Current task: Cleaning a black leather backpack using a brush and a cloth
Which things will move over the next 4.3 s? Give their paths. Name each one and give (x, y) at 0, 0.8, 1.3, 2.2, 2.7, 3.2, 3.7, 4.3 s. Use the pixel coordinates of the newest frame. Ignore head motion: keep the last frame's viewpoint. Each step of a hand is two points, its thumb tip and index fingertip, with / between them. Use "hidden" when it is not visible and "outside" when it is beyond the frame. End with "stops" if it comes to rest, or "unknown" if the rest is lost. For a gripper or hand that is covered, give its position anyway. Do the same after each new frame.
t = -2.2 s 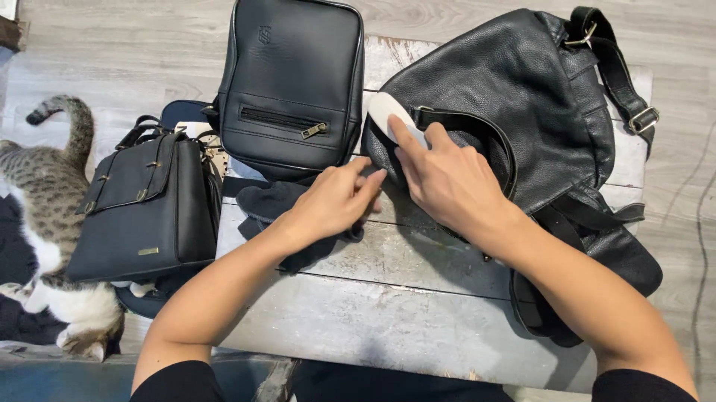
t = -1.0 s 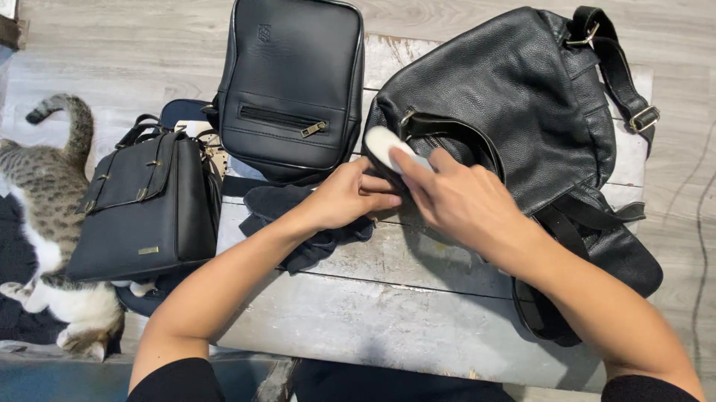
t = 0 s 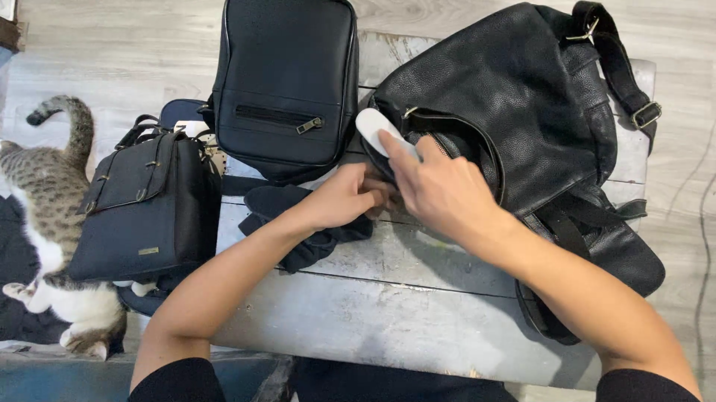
white-handled cleaning brush: (389, 141) (403, 163) (409, 169) (449, 217) (453, 207) (468, 227) (464, 219) (480, 233)
left hand: (383, 199)/(398, 189) (380, 194)/(391, 188) (380, 179)/(389, 175) (387, 171)/(394, 179) (392, 170)/(384, 185) (392, 170)/(383, 185) (398, 173)/(389, 185) (398, 172)/(386, 188)
right hand: (395, 168)/(382, 139) (408, 198)/(394, 157) (416, 203)/(400, 161) (464, 249)/(443, 219) (464, 243)/(444, 199) (479, 267)/(456, 222) (475, 256)/(454, 212) (496, 272)/(469, 226)

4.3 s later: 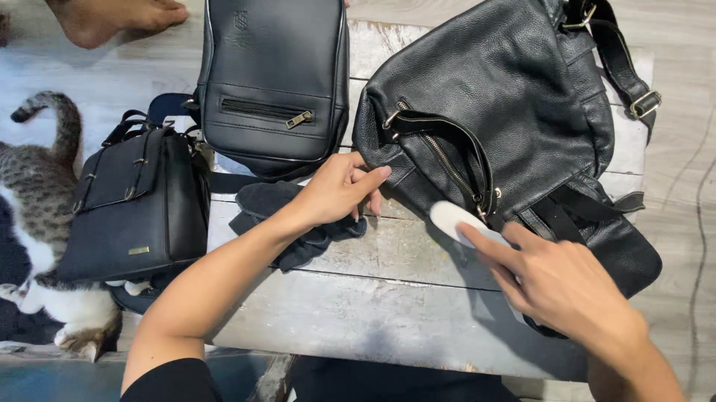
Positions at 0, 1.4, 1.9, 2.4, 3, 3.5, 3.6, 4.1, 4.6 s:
white-handled cleaning brush: (474, 231) (435, 215) (456, 219) (482, 235) (453, 224) (400, 276) (397, 272) (411, 337) (411, 337)
dark cleaning cloth: (289, 220) (289, 220) (289, 220) (289, 220) (289, 220) (315, 221) (317, 218) (405, 235) (364, 177)
left hand: (390, 170)/(379, 185) (392, 183)/(375, 209) (395, 184)/(376, 210) (393, 183)/(375, 207) (393, 184)/(378, 213) (308, 253)/(300, 201) (308, 233)/(298, 204) (376, 239)/(380, 205) (324, 143)/(342, 127)
right hand: (491, 271)/(464, 224) (443, 247)/(429, 204) (464, 246)/(448, 202) (492, 266)/(473, 224) (456, 255)/(443, 210) (412, 291)/(393, 263) (414, 286)/(395, 258) (416, 353)/(448, 201) (370, 194)/(357, 142)

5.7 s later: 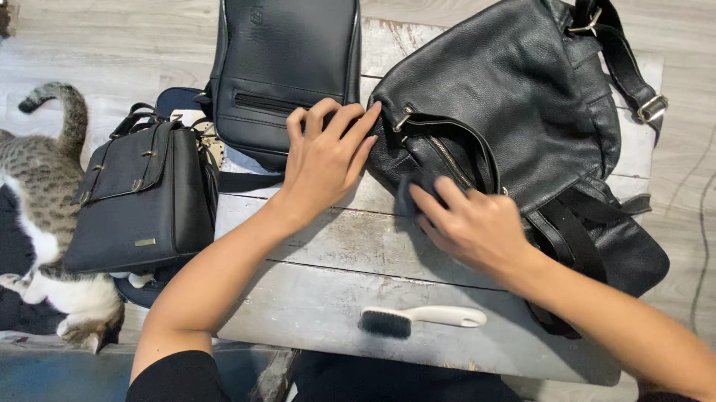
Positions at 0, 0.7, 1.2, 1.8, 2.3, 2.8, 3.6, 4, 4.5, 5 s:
black pebbled leather backpack: (522, 128) (522, 128) (522, 128) (522, 128) (522, 128) (522, 128) (522, 131) (518, 132) (530, 144) (472, 144)
white-handled cleaning brush: (422, 318) (422, 318) (422, 318) (434, 307) (407, 319) (405, 116) (650, 81) (647, 72) outside (626, 166)
dark cleaning cloth: (417, 195) (433, 205) (460, 230) (434, 231) (502, 195) (341, 262) (372, 264) (275, 211) (267, 218) (275, 199)
left hand: (374, 137)/(379, 107) (381, 146)/(379, 109) (382, 145)/(380, 110) (401, 327)/(408, 299) (366, 309)/(372, 293) (367, 158)/(369, 131) (357, 268)/(383, 263) (367, 247)/(375, 207) (337, 226)/(319, 200) (352, 205)/(343, 193)
right hand: (426, 214)/(415, 194) (442, 221)/(436, 205) (470, 251)/(474, 239) (438, 232)/(423, 214) (511, 174)/(501, 167) (356, 296)/(335, 248) (568, 127)/(628, 130) (569, 119)/(626, 114) (609, 109)/(671, 117) (560, 170)/(588, 191)

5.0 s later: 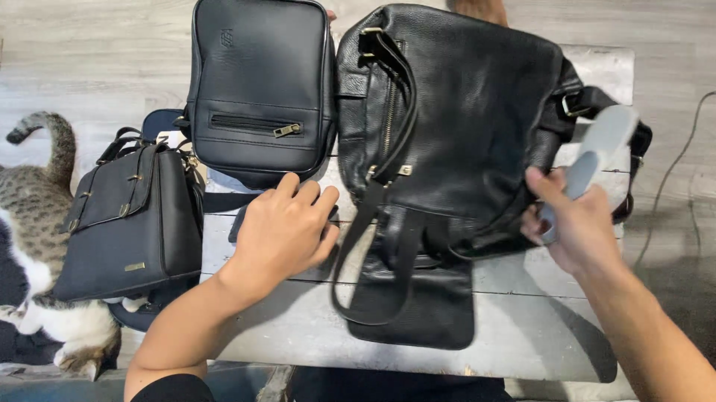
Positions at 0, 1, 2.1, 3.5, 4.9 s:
white-handled cleaning brush: (584, 170) (542, 161) hidden (425, 198) (596, 132)
dark cleaning cloth: (248, 221) (328, 213) (336, 214) hidden hidden
left hand: (329, 221)/(318, 209) (335, 193)/(343, 179) (360, 209)/(351, 189) (364, 232)/(386, 200) (408, 198)/(415, 166)
right hand: (531, 174)/(559, 193) (480, 193)/(524, 206) unknown

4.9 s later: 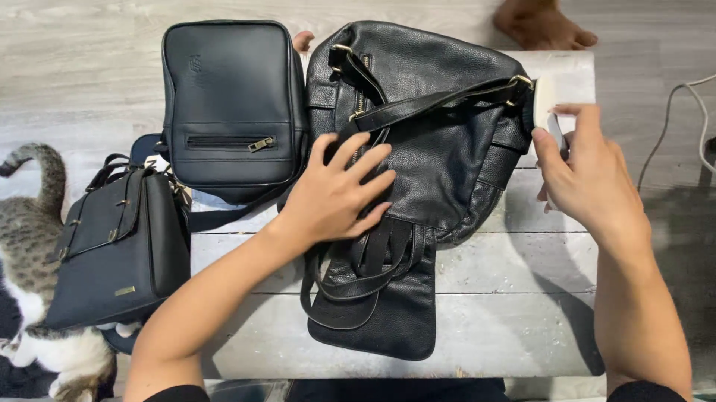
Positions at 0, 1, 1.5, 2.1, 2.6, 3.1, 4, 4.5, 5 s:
white-handled cleaning brush: (554, 131) (530, 128) (514, 149) (504, 177) (491, 207) (498, 201) (490, 219) (493, 214) (515, 187)
right hand: (541, 134)/(556, 117) (515, 145)/(536, 119) (503, 168)/(522, 140) (492, 197)/(511, 164) (483, 228)/(497, 190) (489, 227)/(501, 191) (484, 248)/(489, 208) (487, 238)/(496, 201) (504, 212)/(516, 178)

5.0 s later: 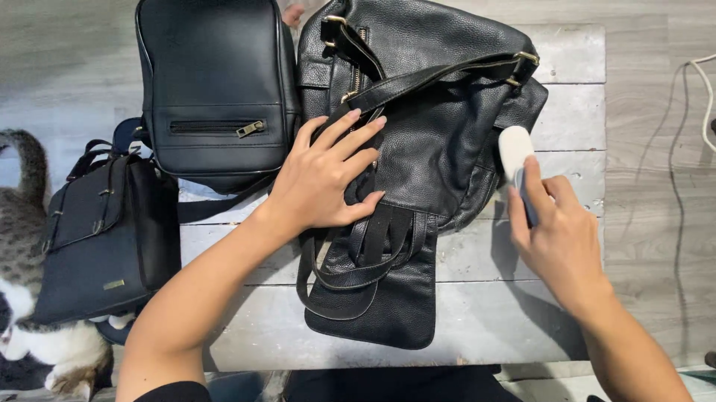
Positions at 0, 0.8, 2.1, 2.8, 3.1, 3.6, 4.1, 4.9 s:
white-handled cleaning brush: (520, 173) (542, 127) (508, 184) (524, 175) (524, 165) (531, 164) (509, 210) (509, 208)
right hand: (508, 200)/(523, 163) (533, 144)/(547, 114) (510, 199)/(510, 168) (521, 191)/(526, 159) (521, 182)/(525, 154) (526, 181)/(530, 152) (510, 225)/(500, 191) (511, 226)/(503, 192)

